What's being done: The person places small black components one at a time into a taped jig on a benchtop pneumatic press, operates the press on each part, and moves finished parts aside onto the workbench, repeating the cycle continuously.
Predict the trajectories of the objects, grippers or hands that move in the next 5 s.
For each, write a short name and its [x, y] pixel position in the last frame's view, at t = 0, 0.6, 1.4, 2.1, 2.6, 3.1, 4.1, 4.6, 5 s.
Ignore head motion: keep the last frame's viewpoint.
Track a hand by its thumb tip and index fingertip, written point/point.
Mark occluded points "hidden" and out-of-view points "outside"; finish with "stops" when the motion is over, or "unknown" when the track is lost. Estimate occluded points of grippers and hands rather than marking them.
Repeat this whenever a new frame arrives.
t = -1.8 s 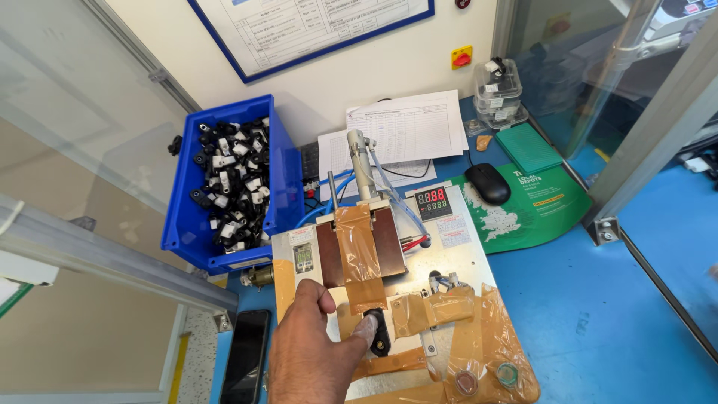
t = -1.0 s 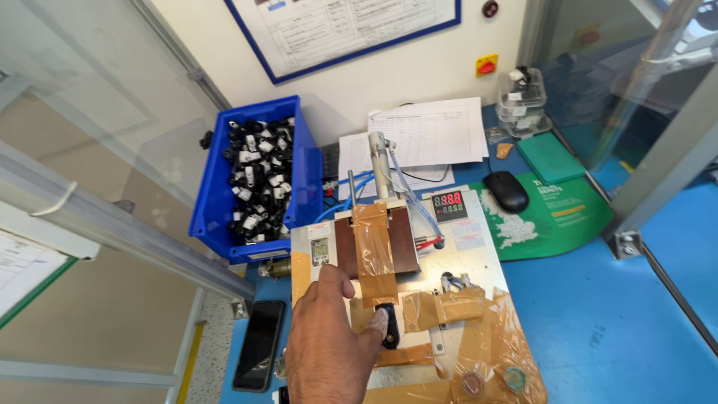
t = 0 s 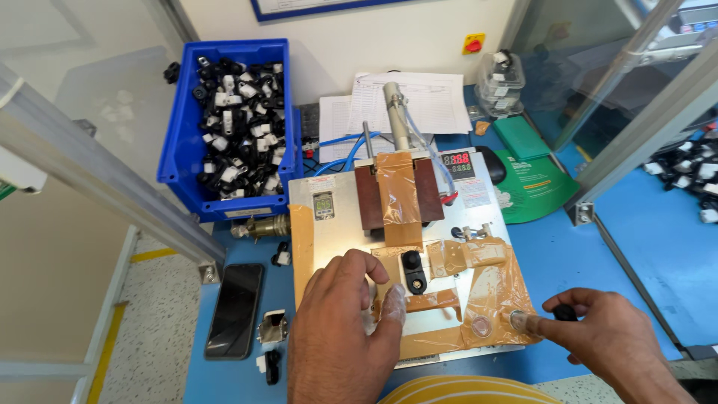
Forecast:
black and white plastic component: [414, 273] [417, 274] [280, 239] [208, 163] stops
black and white plastic component: [564, 315] [545, 350] [419, 278] [414, 276] [414, 276] [414, 276] [405, 279] stops
left hand: [398, 296]/[379, 279] [416, 277]/[405, 256] [224, 239]/[200, 215] [319, 228]/[296, 219] [390, 285]/[380, 262] [412, 266]/[367, 236] [400, 267]/[356, 237] [394, 269]/[353, 247] [400, 266]/[355, 243]
right hand: [523, 325]/[559, 322] [548, 347]/[554, 331] [410, 268]/[422, 258] [532, 333]/[557, 337] [524, 329]/[559, 346] [516, 334]/[556, 327] unknown

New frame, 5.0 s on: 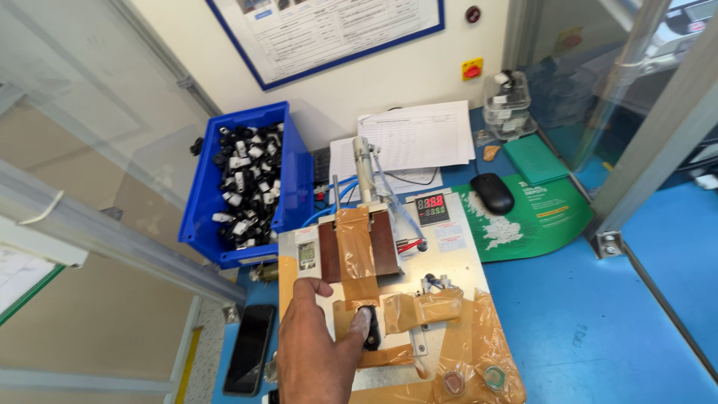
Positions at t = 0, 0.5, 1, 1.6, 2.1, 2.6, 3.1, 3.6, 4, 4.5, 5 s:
black and white plastic component: [370, 328] [372, 327] [376, 328] [337, 343] [378, 325] [177, 249] [247, 297] [98, 126] hidden hidden hidden
black and white plastic component: hidden [605, 370] [581, 367] [599, 359] outside [424, 333] [400, 328] [395, 323] [395, 323] [385, 327] [379, 325]
left hand: [368, 316]/[323, 294] [370, 316]/[338, 294] [373, 332]/[369, 308] [336, 312]/[317, 281] [377, 331]/[370, 311] [191, 262]/[168, 244] [244, 293]/[237, 281] [107, 117]/[81, 111] [327, 389]/[330, 354] [353, 326]/[331, 292] [380, 333]/[357, 298]

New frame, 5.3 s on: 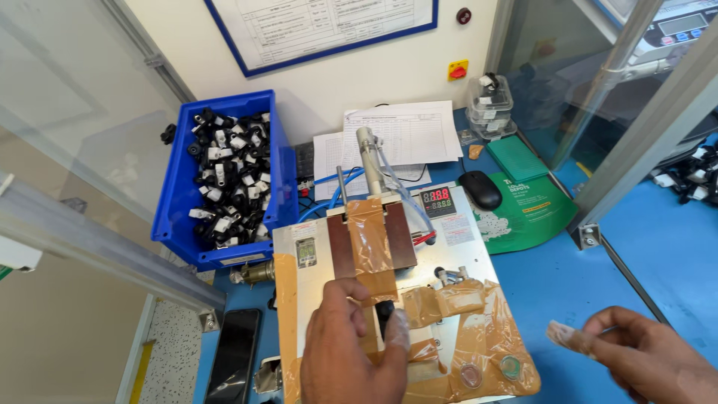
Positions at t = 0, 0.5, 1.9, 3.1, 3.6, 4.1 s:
black and white plastic component: hidden hidden hidden [585, 355] [615, 357] [534, 387]
left hand: [401, 321]/[361, 291] [386, 317]/[325, 291] [374, 325]/[320, 289] [339, 345]/[328, 314] [370, 334]/[355, 296] [393, 327]/[384, 306]
right hand: [560, 340]/[593, 342] [627, 360]/[656, 373] unknown

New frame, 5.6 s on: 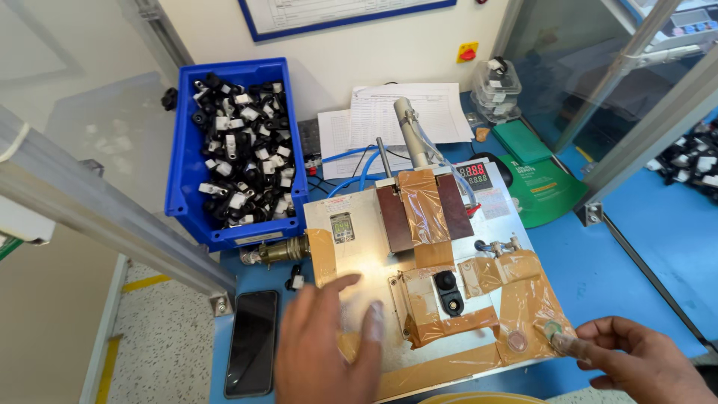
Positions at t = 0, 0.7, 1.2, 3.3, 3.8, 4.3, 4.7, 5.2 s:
black and white plastic component: [449, 293] [447, 293] [446, 292] [428, 298] [433, 296] [447, 293] stops
black and white plastic component: hidden hidden hidden hidden [605, 323] [591, 320] [590, 318] [587, 349]
left hand: [372, 307]/[352, 272] [438, 300]/[410, 251] [440, 300]/[394, 243] [418, 297]/[362, 232] [427, 290]/[380, 228] [436, 302]/[400, 247] [420, 316]/[403, 282] [449, 294]/[434, 261]
right hand: [569, 341]/[586, 342] [541, 334]/[570, 338] [538, 336]/[568, 330] unknown

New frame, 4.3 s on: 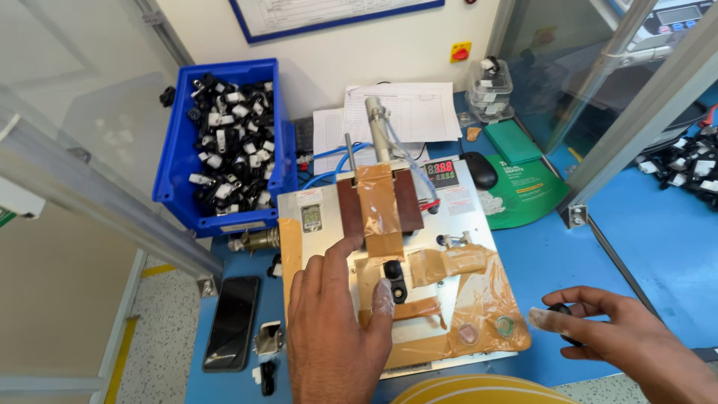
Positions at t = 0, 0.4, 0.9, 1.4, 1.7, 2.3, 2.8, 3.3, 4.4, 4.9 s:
black and white plastic component: [395, 282] [395, 282] [397, 281] [406, 283] [329, 201] [257, 277] hidden hidden hidden hidden
black and white plastic component: [564, 322] [561, 320] [551, 350] [509, 367] [440, 300] [402, 285] [516, 373] [529, 383] [405, 284] [398, 284]
left hand: [383, 290]/[353, 236] [367, 302]/[355, 270] [397, 283]/[387, 252] [400, 289]/[391, 272] [321, 208]/[309, 186] [247, 274]/[235, 262] [189, 83]/[153, 65] [326, 367]/[287, 340] [324, 352]/[286, 324] [288, 309]/[252, 284]
right hand: [539, 315]/[558, 313] [520, 331]/[557, 316] [545, 343]/[551, 332] [513, 369]/[525, 352] [452, 304]/[469, 298] [400, 282]/[415, 267] [505, 364]/[521, 324] [522, 370]/[527, 329] [405, 279]/[419, 271] [389, 275]/[408, 269]

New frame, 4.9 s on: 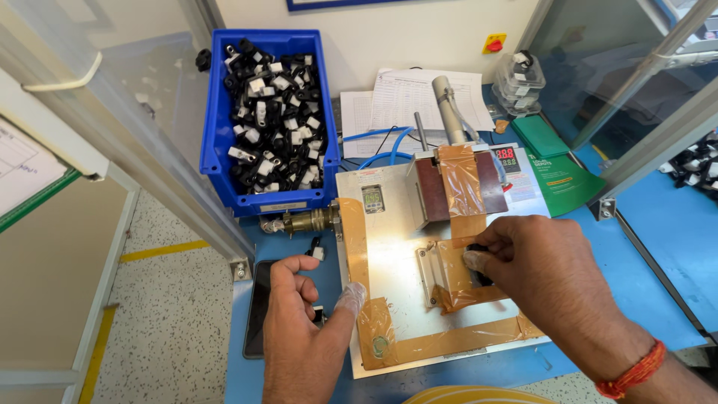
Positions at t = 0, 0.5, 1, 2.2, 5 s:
black and white plastic component: [479, 265] [480, 264] [479, 266] [463, 260] [448, 272]
left hand: [361, 289]/[315, 264] [401, 299]/[352, 260] [469, 259]/[420, 203] [470, 257]/[412, 213] [445, 266]/[390, 220]
right hand: [464, 257]/[482, 251] [574, 314]/[602, 319] [553, 316]/[585, 321] [537, 320]/[565, 305] [640, 250]/[638, 248]

